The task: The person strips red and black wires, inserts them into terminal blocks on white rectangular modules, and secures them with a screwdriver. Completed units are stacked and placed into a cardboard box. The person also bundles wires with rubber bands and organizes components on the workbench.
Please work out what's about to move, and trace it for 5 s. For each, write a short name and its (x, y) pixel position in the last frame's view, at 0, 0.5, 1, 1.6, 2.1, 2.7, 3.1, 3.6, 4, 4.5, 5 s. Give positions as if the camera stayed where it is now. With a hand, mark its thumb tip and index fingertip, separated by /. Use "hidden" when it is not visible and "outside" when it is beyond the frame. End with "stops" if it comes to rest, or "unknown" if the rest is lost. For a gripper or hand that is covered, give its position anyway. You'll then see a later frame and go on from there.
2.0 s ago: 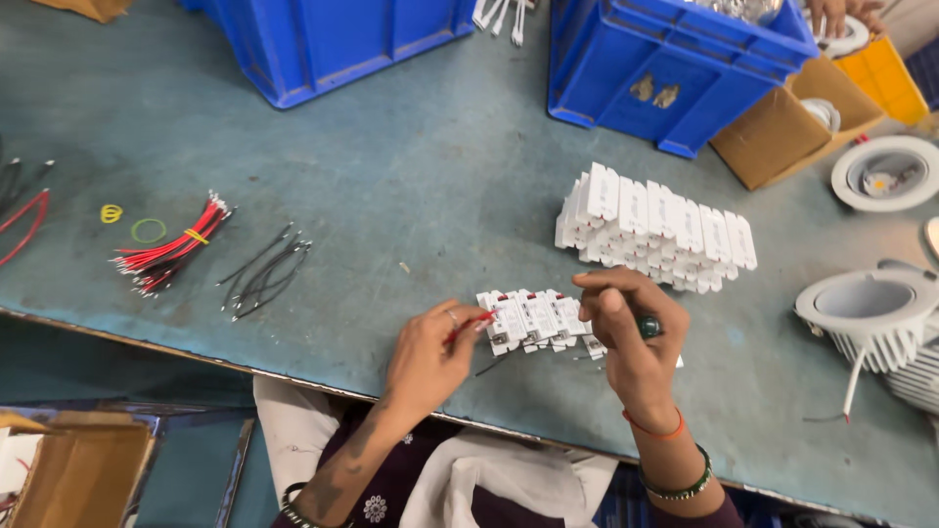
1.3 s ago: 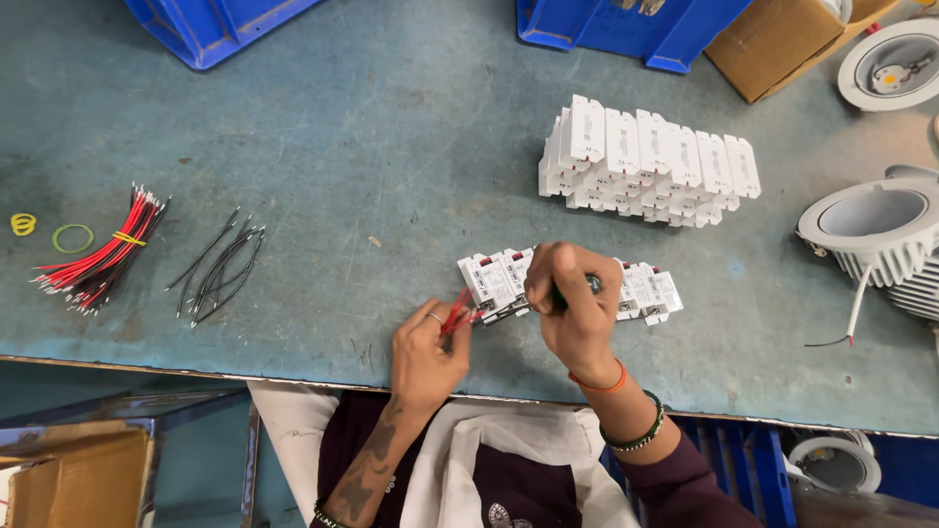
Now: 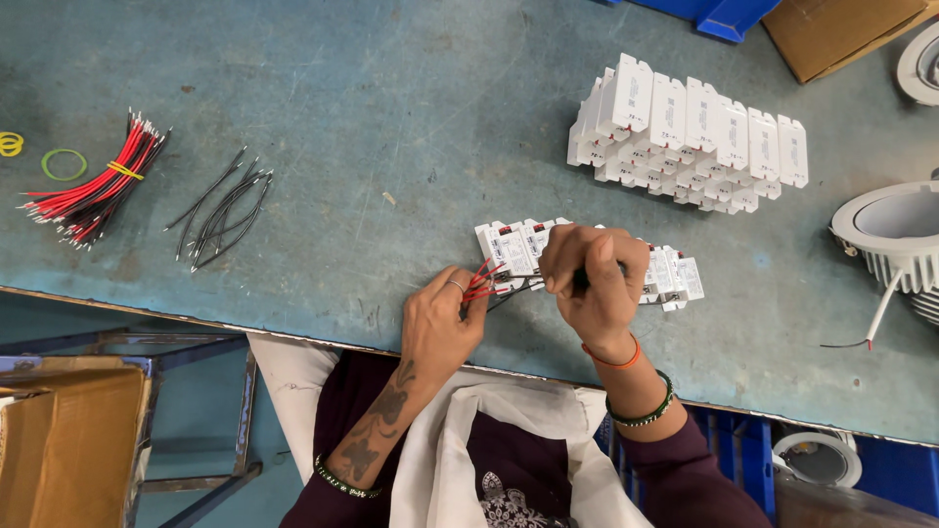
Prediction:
green-handled screwdriver: (572, 277) (574, 277) (565, 273) (582, 255) (579, 267) (598, 278) (631, 282) (627, 278) (627, 279) (618, 269) (622, 258)
white rectangular module: (499, 249) (499, 249) (499, 249) (499, 249) (499, 249) (499, 243) (487, 235) stops
small bunch of red wires: (481, 283) (482, 284) (488, 282) (495, 278) (484, 291) (488, 305) (519, 285) (519, 280) (520, 278) (526, 272) (531, 267)
left hand: (482, 290)/(472, 292) (484, 287)/(472, 292) (488, 282)/(480, 281) (492, 276)/(488, 277) (487, 290)/(484, 288) (497, 298)/(494, 285) (519, 292)/(514, 290) (521, 284)/(513, 289) (521, 284)/(512, 289) (525, 280)/(521, 281) (528, 276)/(523, 274)
right hand: (607, 242)/(565, 288) (606, 245)/(563, 291) (584, 241)/(549, 289) (572, 232)/(548, 280) (574, 239)/(549, 283) (612, 244)/(579, 279) (660, 249)/(616, 286) (655, 248)/(620, 277) (659, 249)/(617, 279) (639, 236)/(594, 278) (640, 226)/(595, 272)

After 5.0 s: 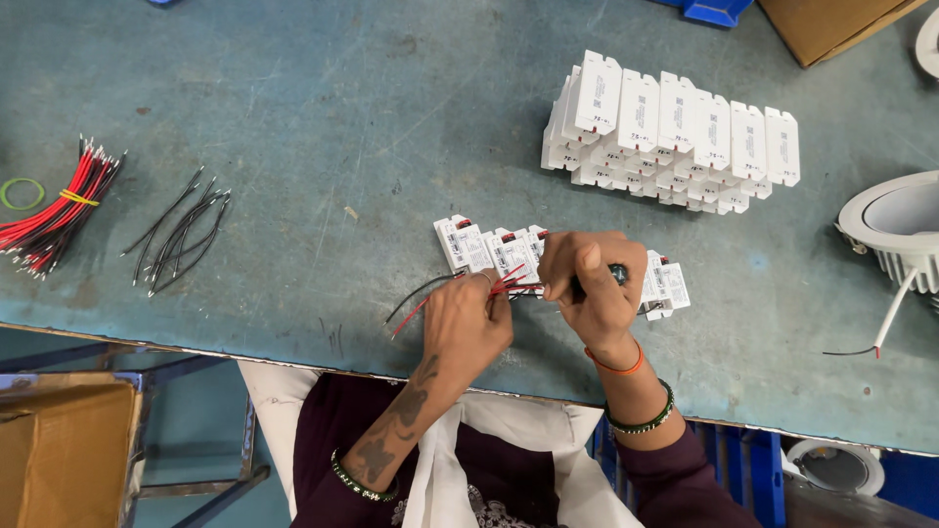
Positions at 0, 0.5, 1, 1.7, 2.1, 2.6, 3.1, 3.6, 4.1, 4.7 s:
green-handled screwdriver: (580, 282) (591, 287) (564, 283) (641, 305) (653, 303) (649, 302) (639, 298) (633, 296) (631, 295) (630, 287)
small bunch of red wires: (503, 283) (489, 301) (408, 310) (533, 306) (562, 309) (525, 293) (528, 293) (532, 293) stops
left hand: (499, 293)/(495, 290) (490, 305)/(488, 296) (423, 309)/(421, 288) (533, 316)/(539, 293) (564, 313)/(563, 306) (529, 293)/(525, 288) stops
right hand: (593, 248)/(556, 295) (594, 256)/(560, 296) (582, 247)/(555, 288) (678, 272)/(627, 306) (700, 270)/(638, 304) (692, 269)/(634, 301) (669, 265)/(624, 300) (666, 266)/(626, 296) (660, 267)/(618, 301) (646, 257)/(608, 297)

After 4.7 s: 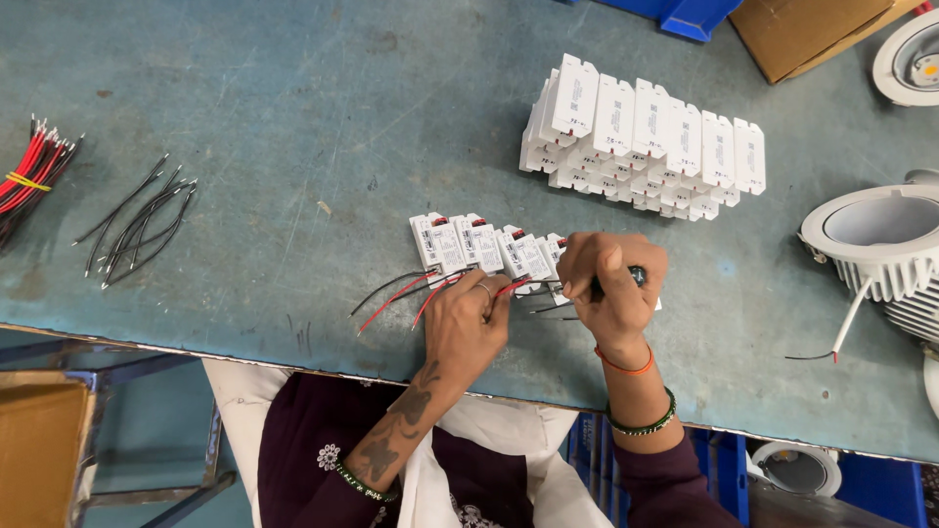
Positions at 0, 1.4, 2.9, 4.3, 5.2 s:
green-handled screwdriver: (599, 282) (586, 276) (690, 281) (674, 282) (674, 283)
small bunch of red wires: (512, 287) (436, 308) (548, 298) (551, 292) (557, 290)
left hand: (505, 294)/(506, 283) (447, 307)/(450, 285) (549, 299)/(553, 292) stops
right hand: (613, 251)/(579, 291) (598, 242)/(565, 279) (723, 260)/(661, 298) (696, 257)/(646, 298) (701, 262)/(650, 303)

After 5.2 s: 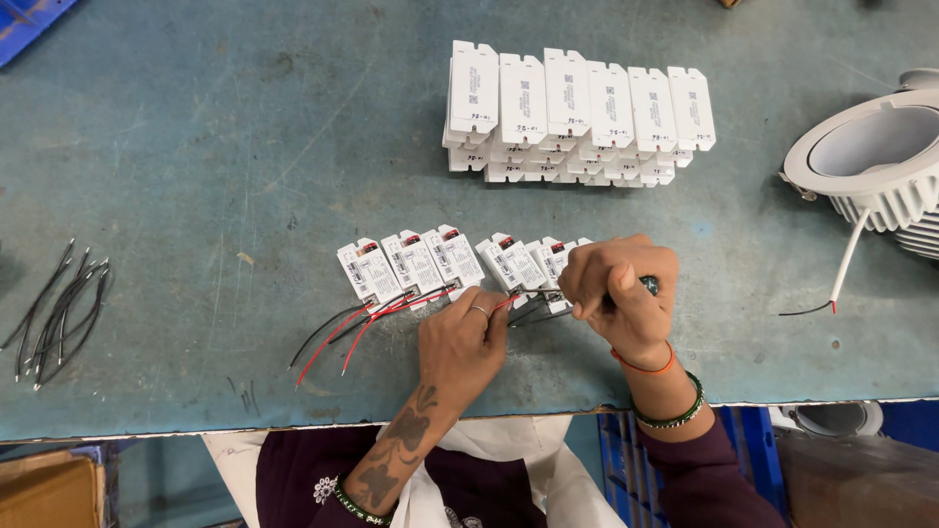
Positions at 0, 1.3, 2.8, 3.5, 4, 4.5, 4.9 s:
green-handled screwdriver: (606, 292) (607, 283) (681, 318) (658, 309) (650, 313) (666, 299) (674, 294)
small bunch of red wires: (506, 301) (508, 301) (550, 305) hidden hidden (530, 324) (527, 328)
left hand: (504, 305)/(501, 308) (507, 307)/(505, 302) (548, 314)/(549, 311) (547, 312)/(547, 308) (541, 326)/(550, 305) (517, 340)/(510, 329) (89, 304)/(65, 291)
right hand: (624, 268)/(589, 312) (624, 261)/(594, 309) (725, 298)/(664, 332) (683, 290)/(637, 322) (667, 289)/(626, 322) (679, 263)/(647, 302) (717, 253)/(660, 296)

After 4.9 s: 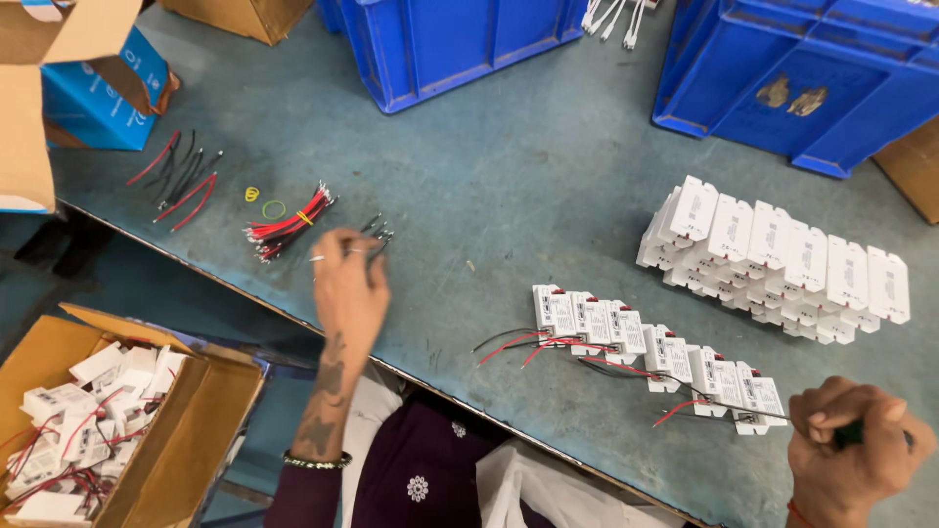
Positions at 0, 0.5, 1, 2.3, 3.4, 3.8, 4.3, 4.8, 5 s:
green-handled screwdriver: (839, 431) (872, 446) (903, 464) (924, 481) (894, 446) (874, 422) (880, 442) outside (821, 455)
white rectangular module: (713, 378) (713, 378) (713, 378) (713, 378) (722, 364) (719, 360) (736, 360) (721, 371) (719, 371)
small bunch of red wires: (675, 411) (675, 411) (675, 411) hidden hidden hidden hidden hidden (700, 403)
short black wire: hidden hidden (368, 220) (765, 422) hidden hidden hidden (739, 418) (728, 419)
left hand: (382, 258)/(377, 245) (368, 240)/(363, 234) (362, 221)/(357, 220) (745, 437)/(745, 431) (719, 427)/(736, 404) (719, 432)/(739, 404) (719, 415)/(739, 385) (694, 423)/(721, 398) (669, 430)/(703, 405)
right hand: (900, 403)/(821, 432) outside/(860, 447) (841, 440)/(890, 444) outside/(897, 477) outside/(856, 448) (903, 395)/(833, 421) (912, 416)/(841, 438) (904, 407)/(890, 432) (754, 434)/(771, 405)

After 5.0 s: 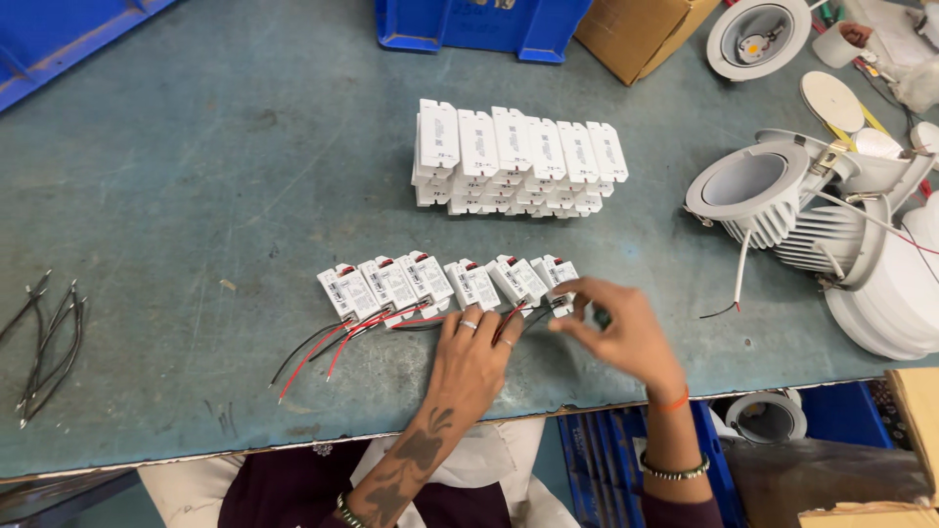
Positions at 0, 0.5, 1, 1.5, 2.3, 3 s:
green-handled screwdriver: (602, 314) (558, 336) (514, 343) (485, 348) (481, 347) (474, 336)
white rectangular module: (348, 293) (335, 299) (340, 298) (348, 318) (343, 315) (354, 327)
white rectangular module: (425, 280) (414, 283) (421, 279) (414, 259) stops
white rectangular module: (471, 285) (471, 285) (462, 291) (448, 301) (440, 300) (438, 289)
white rectangular module: (516, 280) (504, 287) (491, 304) (468, 307) (466, 305) (473, 297)
white rectangular module: (558, 279) (558, 279) (534, 309) (504, 308) (491, 310) hidden
small bunch of red wires: (512, 315) (501, 355) (445, 365) (427, 375) (418, 376) (423, 370)
short black wire: (536, 318) (472, 346) (423, 354) (420, 359) (427, 383) hidden
left hand: (499, 348)/(516, 314) (362, 350)/(327, 311) (384, 367)/(359, 310) (392, 357)/(385, 311) (406, 330)/(400, 342) (420, 349)/(413, 351)
right hand: (557, 321)/(560, 291) (509, 329)/(498, 314) (469, 351)/(455, 338) (457, 356)/(438, 349) (449, 355)/(428, 348) (430, 340)/(426, 324)

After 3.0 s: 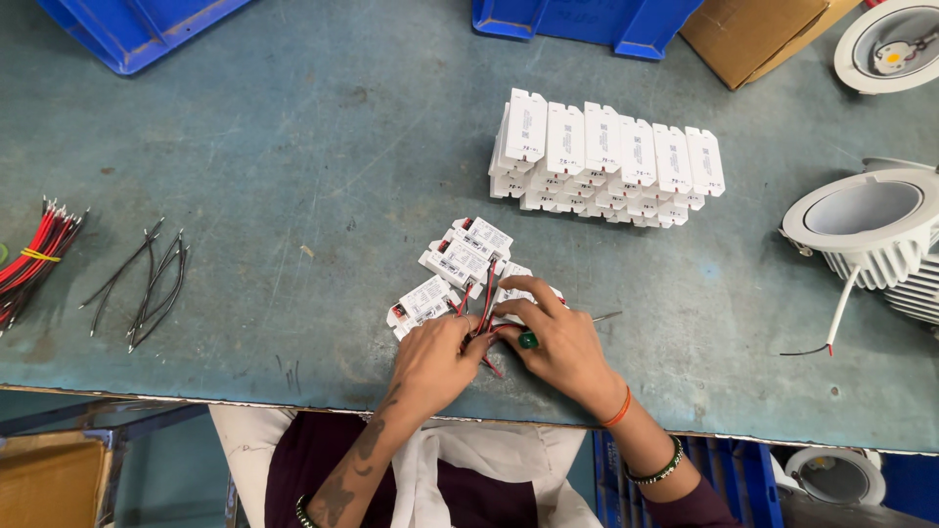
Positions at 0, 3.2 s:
left hand: (487, 338)/(479, 339) outside

